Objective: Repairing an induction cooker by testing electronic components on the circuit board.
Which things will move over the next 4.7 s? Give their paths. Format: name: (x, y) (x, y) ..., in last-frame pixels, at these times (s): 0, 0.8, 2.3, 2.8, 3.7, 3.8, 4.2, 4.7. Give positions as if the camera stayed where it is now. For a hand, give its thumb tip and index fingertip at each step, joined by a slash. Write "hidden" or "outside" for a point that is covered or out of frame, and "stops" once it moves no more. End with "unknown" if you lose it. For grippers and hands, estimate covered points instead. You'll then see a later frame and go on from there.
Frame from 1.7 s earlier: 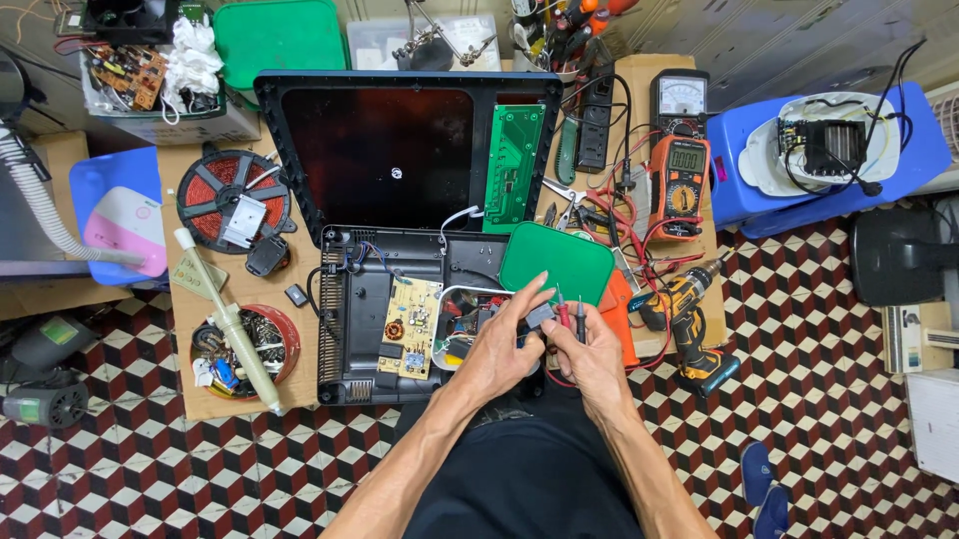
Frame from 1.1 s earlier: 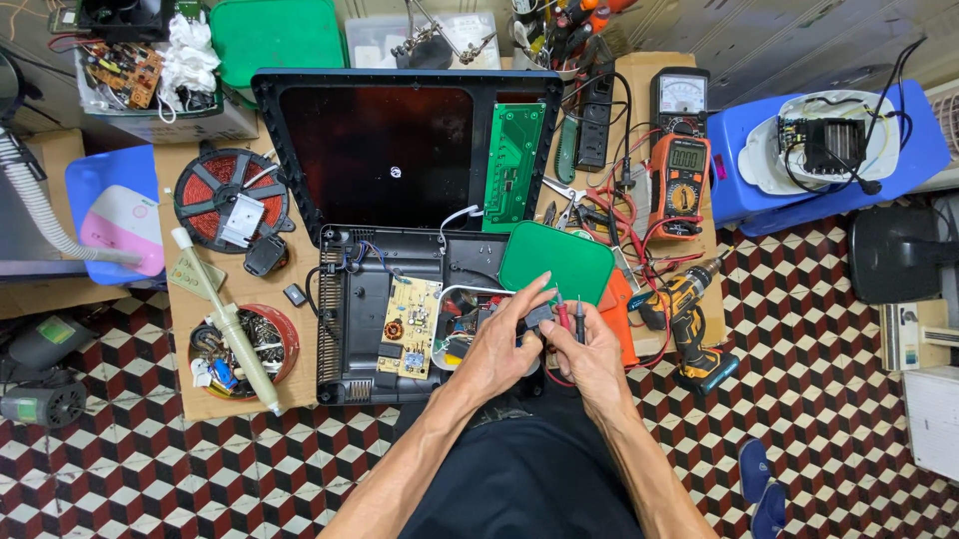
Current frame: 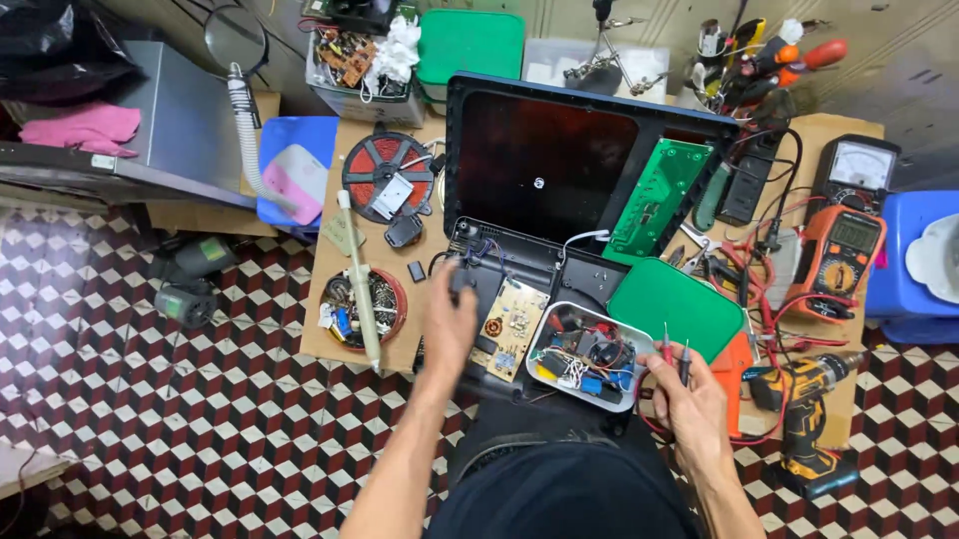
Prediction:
small black box capacitor: (462, 279) (430, 300) stops
long black box capacitor: hidden (577, 338) hidden (661, 354) stops
red multimeter probe: (667, 355) (682, 384) (679, 376) (695, 368) stops
black multimeter probe: (685, 364) (694, 394) (692, 388) (710, 385) (705, 384) stops
left hand: (466, 288)/(453, 260) (565, 347)/(566, 332) (593, 341)/(594, 329) (647, 362)/(655, 334) (644, 367)/(648, 338) stops
right hand: (654, 358)/(653, 348) (669, 385)/(660, 382) (668, 378)/(656, 373) (679, 370)/(673, 355) stops

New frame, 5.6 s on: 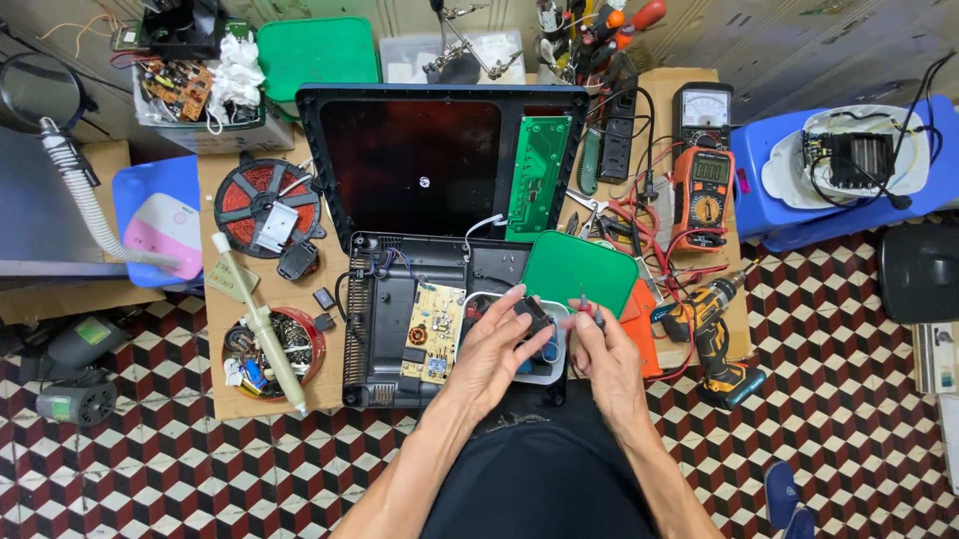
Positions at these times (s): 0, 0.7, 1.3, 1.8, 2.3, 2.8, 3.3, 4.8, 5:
red multimeter probe: (583, 307) (563, 328) (558, 334) (558, 340) (556, 335) hidden hidden hidden hidden
black multimeter probe: (598, 317) (583, 334) (575, 338) (591, 329) (571, 366) (574, 367) (580, 362) (573, 358) (573, 358)
right hand: (582, 320)/(570, 306) (567, 336)/(555, 334) (557, 338)/(546, 343) (575, 332)/(570, 312) (569, 338)/(553, 324) (574, 340)/(555, 323) (581, 337)/(561, 323) (574, 332)/(552, 323) (573, 334)/(552, 322)

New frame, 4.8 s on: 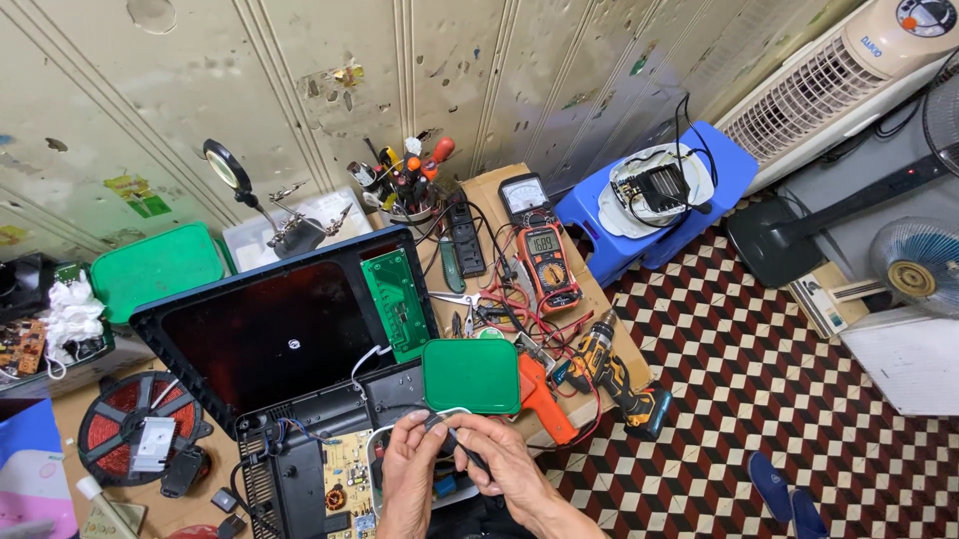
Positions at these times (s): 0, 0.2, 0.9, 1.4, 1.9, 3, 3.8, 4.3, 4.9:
long black box capacitor: (435, 424) (436, 422) (434, 421) (435, 421) (435, 422) (435, 422) (362, 440) (197, 518) (194, 514)
red multimeter probe: hidden hidden hidden hidden hidden hidden (469, 463) (488, 438) (496, 443)
black multimeter probe: (472, 455) (472, 455) (472, 455) (473, 457) (473, 456) (472, 456) (468, 438) (489, 415) (500, 422)
left hand: (437, 429)/(428, 415) (436, 429)/(429, 414) (436, 428)/(429, 416) (437, 428)/(431, 415) (436, 428)/(431, 415) (438, 427)/(431, 415) (368, 446)/(355, 436) (218, 505)/(190, 513) (424, 439)/(430, 428)
right hand: (462, 431)/(442, 429) (462, 432)/(443, 429) (463, 433)/(444, 428) (464, 433)/(446, 429) (464, 433)/(446, 428) (464, 433)/(446, 427) (450, 454)/(447, 447) (478, 426)/(478, 440) (487, 431)/(484, 442)

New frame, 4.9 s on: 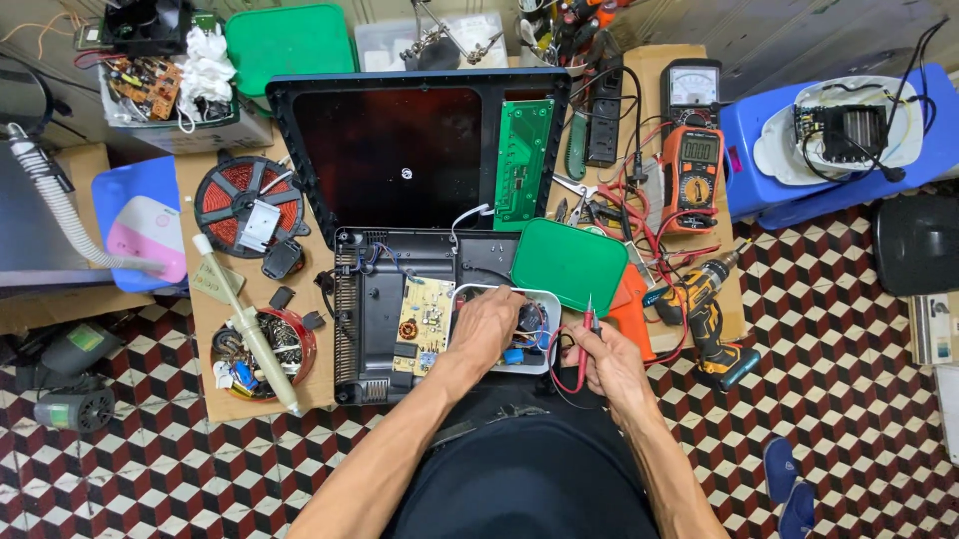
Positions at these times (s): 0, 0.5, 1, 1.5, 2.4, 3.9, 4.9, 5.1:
square black box capacitor: hidden hidden hidden hidden hidden (532, 335) (515, 297) (510, 290)
red multimeter probe: (584, 344) (583, 345) (583, 345) hidden hidden (576, 357) (568, 330) (558, 356)
black multimeter probe: (596, 326) (595, 328) (594, 328) hidden hidden (585, 337) (591, 340) (577, 348)
black component with wires: hidden hidden (489, 316) (456, 313) hidden hidden hidden hidden
left hand: (510, 314)/(518, 305) (536, 331)/(530, 305) (500, 329)/(485, 300) (466, 320)/(454, 301) (502, 328)/(507, 315) (505, 347)/(508, 320) (515, 308)/(525, 297) (511, 303)/(519, 295)
right hand: (580, 330)/(571, 338) (578, 329)/(571, 341) (577, 330)/(568, 337) (547, 326)/(550, 326) (514, 326)/(534, 330) (547, 336)/(547, 345) (562, 331)/(562, 302) (552, 342)/(547, 318)

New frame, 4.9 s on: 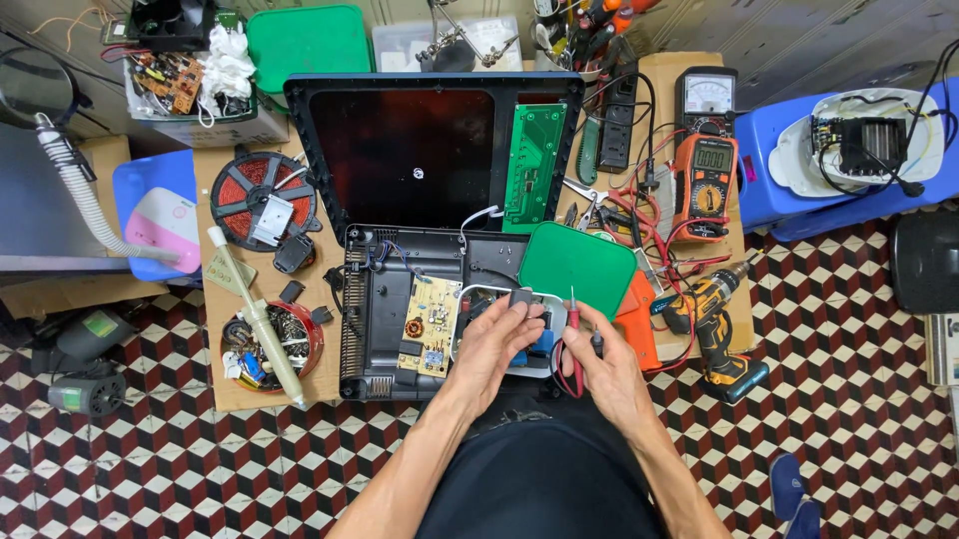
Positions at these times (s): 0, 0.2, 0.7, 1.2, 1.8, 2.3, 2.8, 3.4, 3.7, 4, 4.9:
square black box capacitor: (521, 298) (516, 291) (520, 295) (518, 296) (532, 309) (537, 319) (535, 322) (525, 322) stops
red multimeter probe: (574, 332) (563, 358) (553, 360) (552, 364) (556, 377) (550, 383) (547, 384) (539, 386) stops
black multimeter probe: (596, 343) (582, 351) (571, 354) (571, 359) (590, 343) (570, 347) (567, 349) stops
left hand: (521, 309)/(532, 298) (517, 304)/(525, 296) (523, 308)/(530, 302) (523, 306)/(525, 303) (539, 319)/(535, 313) (541, 329)/(540, 321) (539, 333)/(538, 323) stops
right hand: (568, 333)/(568, 304) (557, 343)/(553, 320) (543, 348)/(536, 346) (544, 351)/(534, 342) (594, 311)/(573, 294) (566, 321)/(551, 311) (569, 329)/(558, 317) (567, 331)/(550, 319) stops

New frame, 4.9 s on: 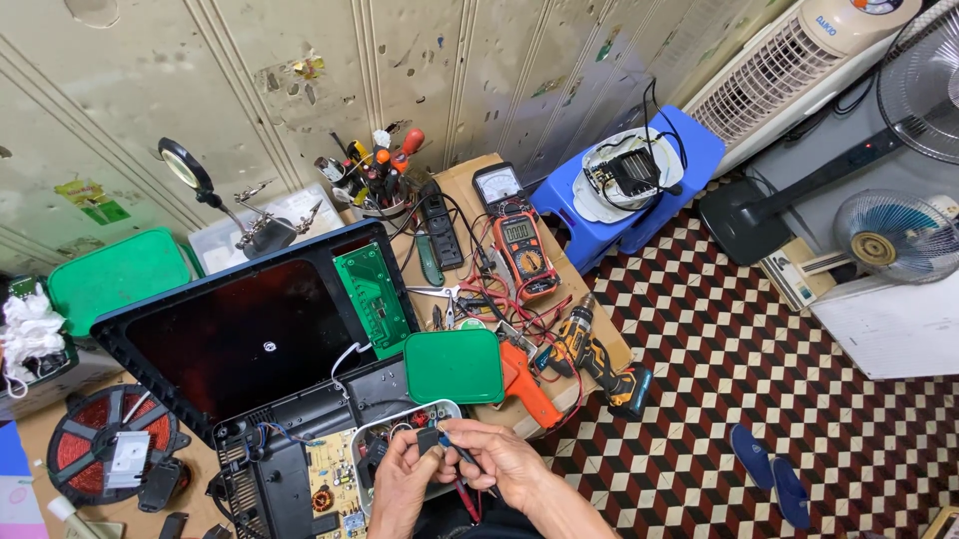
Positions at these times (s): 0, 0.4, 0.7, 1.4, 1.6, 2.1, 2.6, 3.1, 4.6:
square black box capacitor: (429, 439) (428, 439) (427, 439) (433, 428) (434, 428) (434, 430) (434, 430) (435, 430) (441, 383)
red multimeter probe: (466, 499) (465, 500) (465, 501) (464, 487) (464, 487) (465, 489) (465, 490) (465, 491) (511, 464)
black multimeter probe: (466, 455) (465, 455) (465, 456) (468, 444) (468, 444) (469, 446) (470, 447) (471, 447) (523, 437)
left hand: (439, 447)/(436, 438) (438, 447)/(435, 439) (438, 447)/(435, 439) (441, 435)/(439, 426) (442, 436)/(439, 426) (442, 437)/(440, 429) (443, 438)/(440, 428) (443, 437)/(442, 430) (448, 388)/(441, 372)
right hand: (455, 434)/(442, 428) (456, 434)/(443, 428) (456, 435)/(443, 429) (461, 423)/(448, 416) (461, 424)/(448, 417) (462, 425)/(450, 418) (462, 424)/(451, 418) (463, 424)/(451, 420) (494, 440)/(484, 451)

